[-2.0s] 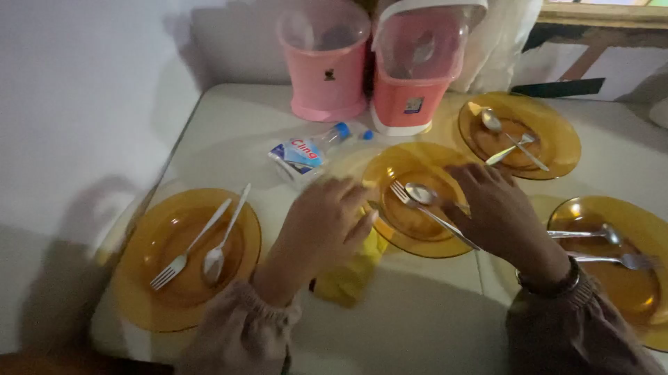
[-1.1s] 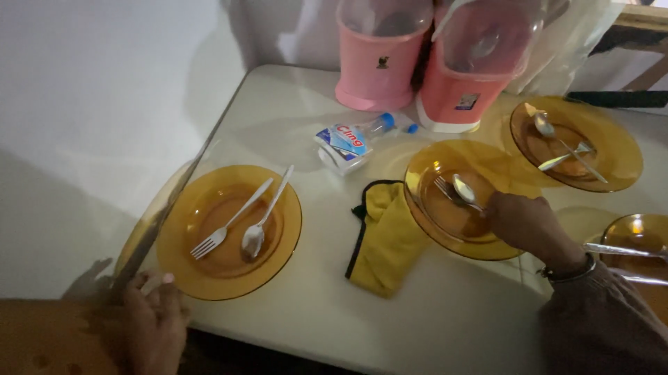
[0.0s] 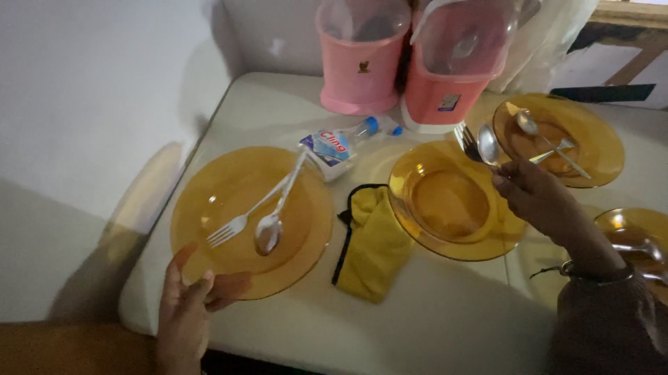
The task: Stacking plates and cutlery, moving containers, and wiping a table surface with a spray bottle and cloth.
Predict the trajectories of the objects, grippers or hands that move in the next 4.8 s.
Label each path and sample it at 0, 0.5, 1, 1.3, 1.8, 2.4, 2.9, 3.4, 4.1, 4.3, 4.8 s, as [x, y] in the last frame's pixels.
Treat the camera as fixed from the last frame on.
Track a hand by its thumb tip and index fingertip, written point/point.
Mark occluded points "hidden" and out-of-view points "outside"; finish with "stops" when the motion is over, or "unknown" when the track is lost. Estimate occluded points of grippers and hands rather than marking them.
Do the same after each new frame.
amber glass plate: [253, 222] [388, 192] [466, 193] [463, 188] [462, 196] stops
metal spoon and fork pair: [486, 152] [520, 157] [557, 166] [544, 173] [545, 174] [540, 195] [520, 190] stops
metal spoon and fork pair: [550, 148] [550, 148] [550, 148] [550, 148] [550, 148] [550, 148] [550, 148] [535, 136] [484, 169] [463, 209] [459, 202]
left hand: [206, 275]/[194, 248] [326, 221]/[320, 189] [403, 200]/[400, 172] [406, 191]/[393, 177] [403, 203]/[389, 174] [405, 206]/[389, 183] [408, 205]/[392, 183] [404, 203]/[388, 182] [406, 205]/[389, 177] [405, 207]/[387, 182] [406, 205]/[388, 169]
right hand: [496, 180]/[498, 180] [505, 188]/[498, 192] [535, 203]/[533, 205] [525, 212]/[530, 219] [522, 211]/[534, 223] [515, 224]/[510, 222] [515, 212]/[524, 201] [533, 157]/[556, 155] [517, 176]/[515, 170] [500, 222]/[494, 197] [491, 211]/[471, 196]

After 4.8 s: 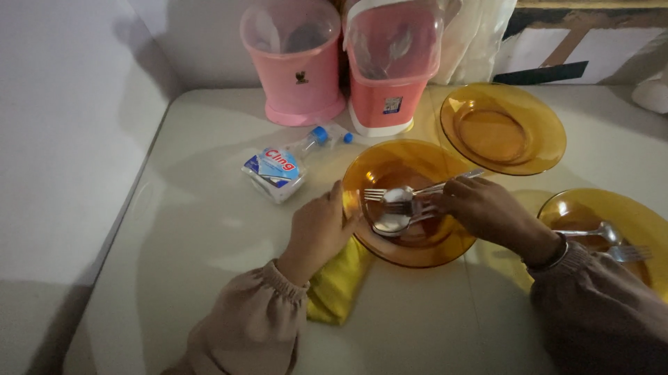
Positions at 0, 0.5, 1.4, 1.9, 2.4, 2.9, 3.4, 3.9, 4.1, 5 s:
amber glass plate: [411, 203] [412, 205] [411, 208] [414, 208] [443, 196] [510, 139] [508, 113] [508, 112] [508, 114] [521, 107]
amber glass plate: [411, 207] [411, 207] [411, 213] [418, 210] [452, 196] [519, 136] [515, 111] [514, 111] [513, 114] [529, 99]
metal spoon and fork pair: [600, 243] [600, 243] [600, 243] [600, 243] [600, 243] [600, 243] [600, 243] [600, 243] [600, 243] [597, 210]
left hand: [359, 217]/[336, 181] [357, 219]/[340, 180] [348, 194]/[333, 197] [353, 193]/[339, 186] [372, 180]/[359, 171] [445, 127]/[426, 126] [444, 111]/[431, 103] [445, 111]/[435, 97] [447, 111]/[437, 94] [463, 114]/[444, 101]
right hand: [445, 212]/[423, 199] [546, 196]/[550, 152] [479, 199]/[483, 209] [476, 207]/[474, 208] [511, 193]/[503, 186] [570, 138]/[560, 132] [561, 112]/[556, 110] [555, 113]/[557, 116] [555, 119]/[560, 117] [598, 244]/[570, 213]

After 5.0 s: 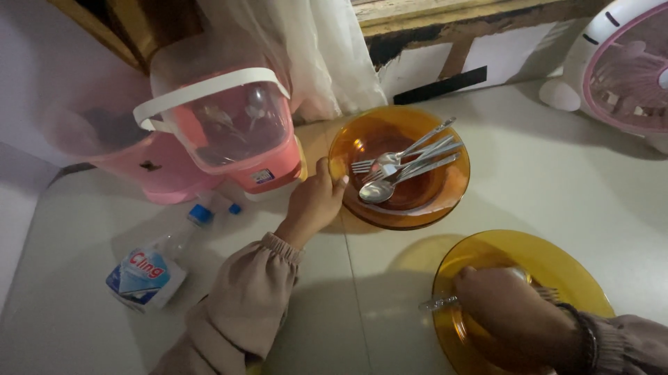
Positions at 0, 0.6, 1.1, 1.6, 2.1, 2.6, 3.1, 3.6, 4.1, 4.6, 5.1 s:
amber glass plate: [399, 166] [398, 164] [392, 163] [392, 163] [392, 163] [392, 163] [392, 163] [389, 158] [392, 163] [453, 187] [524, 274]
amber glass plate: [399, 170] [399, 170] [399, 170] [399, 170] [399, 170] [399, 170] [399, 170] [390, 162] [393, 168] [452, 191] [522, 277]
amber glass plate: [399, 174] [399, 174] [399, 174] [399, 174] [399, 174] [399, 174] [399, 174] [391, 165] [394, 171] [450, 191] [518, 273]
metal spoon and fork pair: [480, 295] [479, 217] [442, 133] [402, 147] [402, 152] [402, 155] [407, 151] [400, 154] hidden hidden hidden
left hand: [346, 178]/[327, 164] [346, 177]/[324, 160] [345, 181]/[341, 150] [365, 167]/[365, 154] [368, 168]/[364, 163] [372, 176]/[372, 159] [333, 159]/[317, 154] [334, 159]/[326, 165] [334, 157]/[329, 163] [374, 165]/[365, 175] [434, 230]/[417, 230]
right hand: [486, 338]/[457, 296] [522, 211]/[506, 190] [439, 143]/[429, 141] [436, 122]/[424, 113] [430, 129]/[426, 123] [428, 138]/[418, 127] [454, 107]/[457, 93] [446, 122]/[441, 142] [450, 130]/[447, 149] [531, 153]/[521, 177] [616, 249]/[595, 259]

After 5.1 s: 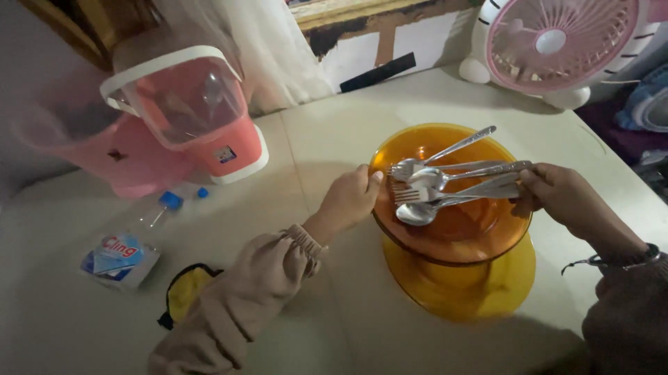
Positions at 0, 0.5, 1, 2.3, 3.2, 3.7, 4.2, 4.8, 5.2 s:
amber glass plate: [451, 194] [472, 237] [473, 240] [470, 253] stops
amber glass plate: [451, 198] [472, 241] [473, 244] [470, 258] stops
amber glass plate: [451, 201] [472, 244] [473, 247] [470, 261] stops
bunch of metal spoons: hidden hidden hidden hidden [465, 213] [466, 202] [462, 208] [467, 203] [487, 188]
bunch of metal forks: hidden hidden hidden hidden [441, 235] [450, 233] [449, 234] [451, 230] [459, 236]
left hand: [380, 173]/[368, 179] [401, 207]/[387, 214] [402, 212]/[386, 216] [403, 218]/[382, 214] [411, 214]/[416, 212] [418, 228]/[413, 214] [424, 230]/[415, 217] [421, 226]/[413, 217] [436, 248]/[413, 239]
right hand: [525, 173]/[513, 186] [549, 221]/[539, 231] [549, 229]/[543, 236] [526, 225]/[518, 206] [484, 240]/[466, 214] [472, 198]/[472, 199] [468, 206]/[464, 206] [476, 202]/[476, 200] [495, 193]/[495, 191]

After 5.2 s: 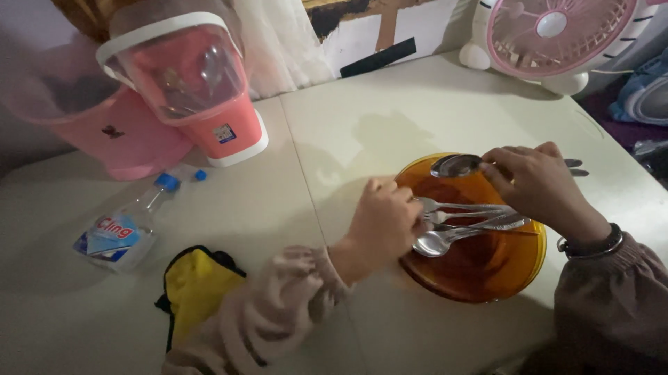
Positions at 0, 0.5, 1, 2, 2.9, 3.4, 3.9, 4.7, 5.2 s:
bunch of metal spoons: [478, 165] [475, 187] [485, 196] [463, 218] [461, 226] [457, 221] [461, 216] [482, 211] [511, 174]
bunch of metal forks: [454, 210] [454, 210] [454, 210] [440, 209] [444, 207] [443, 206] [449, 212] [445, 223] [465, 207]
left hand: [428, 224]/[405, 216] [415, 247]/[400, 244] [408, 226]/[413, 223] [428, 217]/[431, 211] [414, 226]/[409, 221] [440, 244]/[429, 226] [425, 227]/[428, 216] [434, 216]/[442, 212] [457, 226]/[437, 194]
right hand: [486, 168]/[486, 168] [483, 190]/[476, 183] [481, 195]/[475, 196] [461, 215]/[453, 214] [458, 230]/[448, 213] [460, 225]/[454, 214] [474, 238]/[467, 214] [509, 226]/[502, 213] [545, 190]/[539, 180]

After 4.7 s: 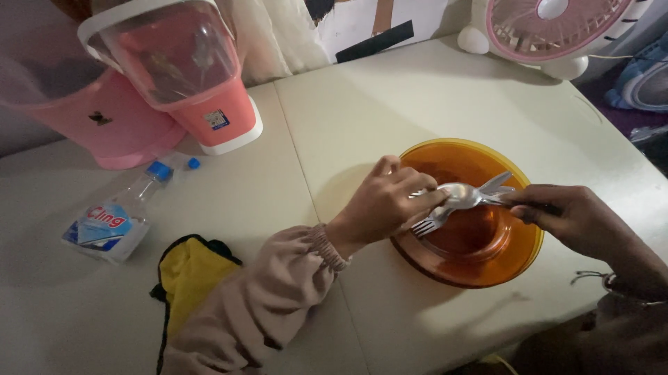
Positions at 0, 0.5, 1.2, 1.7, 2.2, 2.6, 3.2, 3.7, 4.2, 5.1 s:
bunch of metal spoons: [485, 199] [515, 161] [473, 182] [471, 182] [470, 185] [470, 189] [483, 192] stops
bunch of metal forks: [447, 210] [466, 195] [487, 241] [484, 240] [483, 241] [484, 242] [470, 225] [460, 200] [463, 187] [455, 183]
left hand: [436, 204]/[445, 200] [459, 214]/[439, 182] [463, 248]/[453, 233] [459, 229]/[455, 232] [459, 229]/[454, 232] [460, 232]/[456, 236] [455, 228]/[461, 215] [432, 212]/[447, 174] [439, 185]/[445, 175] [440, 178]/[434, 146]
right hand: [511, 213]/[504, 200] [549, 177]/[543, 167] [504, 189]/[497, 185] [502, 193]/[493, 184] [499, 196]/[492, 187] [497, 206]/[491, 192] [492, 237]/[484, 224] [480, 213]/[476, 213] [475, 216]/[472, 219] [480, 210]/[472, 203]

